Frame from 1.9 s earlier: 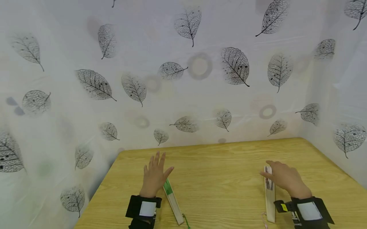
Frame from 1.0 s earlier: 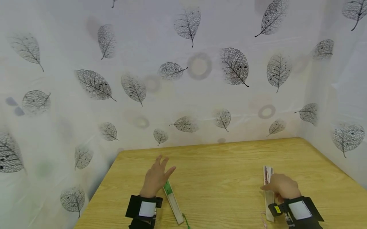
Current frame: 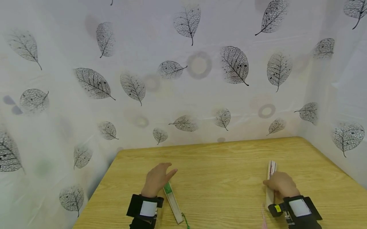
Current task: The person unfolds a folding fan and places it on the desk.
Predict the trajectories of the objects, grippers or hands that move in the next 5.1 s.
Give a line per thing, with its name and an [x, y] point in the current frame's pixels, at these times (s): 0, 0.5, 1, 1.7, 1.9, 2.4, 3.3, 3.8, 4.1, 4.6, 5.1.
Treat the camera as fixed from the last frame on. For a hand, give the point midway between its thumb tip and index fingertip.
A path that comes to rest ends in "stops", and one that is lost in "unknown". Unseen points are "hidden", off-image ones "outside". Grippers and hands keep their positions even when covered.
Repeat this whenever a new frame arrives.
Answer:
white folding fan with red blossoms and pink tassel: [270, 184] [264, 155] [223, 151] [213, 153] [213, 153] [214, 152] [214, 152] [213, 151] [213, 149] stops
left hand: [174, 168] [190, 175] [222, 163] [211, 161] [210, 160] [211, 159] stops
right hand: [269, 187] [266, 165] [224, 160] [211, 165] [211, 164] [213, 163] [212, 163] [213, 162] [214, 160] stops

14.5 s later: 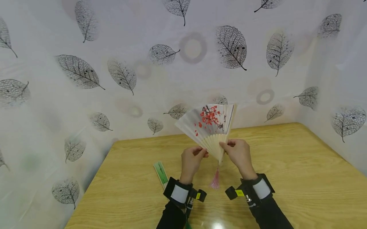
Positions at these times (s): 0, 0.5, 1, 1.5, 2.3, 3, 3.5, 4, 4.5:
white folding fan with red blossoms and pink tassel: [211, 129] [212, 128] [212, 127] [212, 127] [213, 125] [214, 124] [214, 124] [213, 123] [212, 122]
left hand: [207, 149] [206, 149] [205, 149] [205, 149] [205, 148] [204, 147] [204, 147] [203, 146] [200, 144]

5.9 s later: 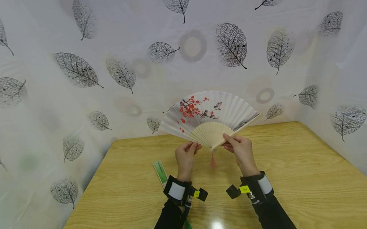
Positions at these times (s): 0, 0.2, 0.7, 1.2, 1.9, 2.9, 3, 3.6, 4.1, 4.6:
white folding fan with red blossoms and pink tassel: [210, 119] [210, 118] [209, 119] [209, 119] [208, 117] [207, 117] [207, 117] [206, 116] [209, 118] [241, 135]
left hand: [197, 142] [196, 141] [196, 141] [195, 141] [193, 140] [191, 139] [190, 139] [189, 139] [193, 141] [226, 155]
right hand: [225, 137] [223, 137] [223, 137] [223, 136] [225, 137] [224, 139] [224, 139] [222, 138] [226, 138] [256, 146]

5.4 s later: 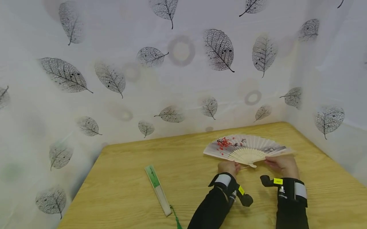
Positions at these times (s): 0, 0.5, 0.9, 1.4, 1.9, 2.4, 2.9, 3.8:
green folding fan with green tassel: [158, 190] [158, 190] [158, 190] [158, 190] [153, 186] [156, 183] [188, 145] [196, 143]
left hand: [236, 161] [230, 155] [186, 136] [144, 141] [148, 142] [151, 143] [181, 151] [198, 154]
right hand: [266, 158] [281, 145] [234, 136] [165, 185] [159, 200] [167, 195] [193, 159] [200, 155]

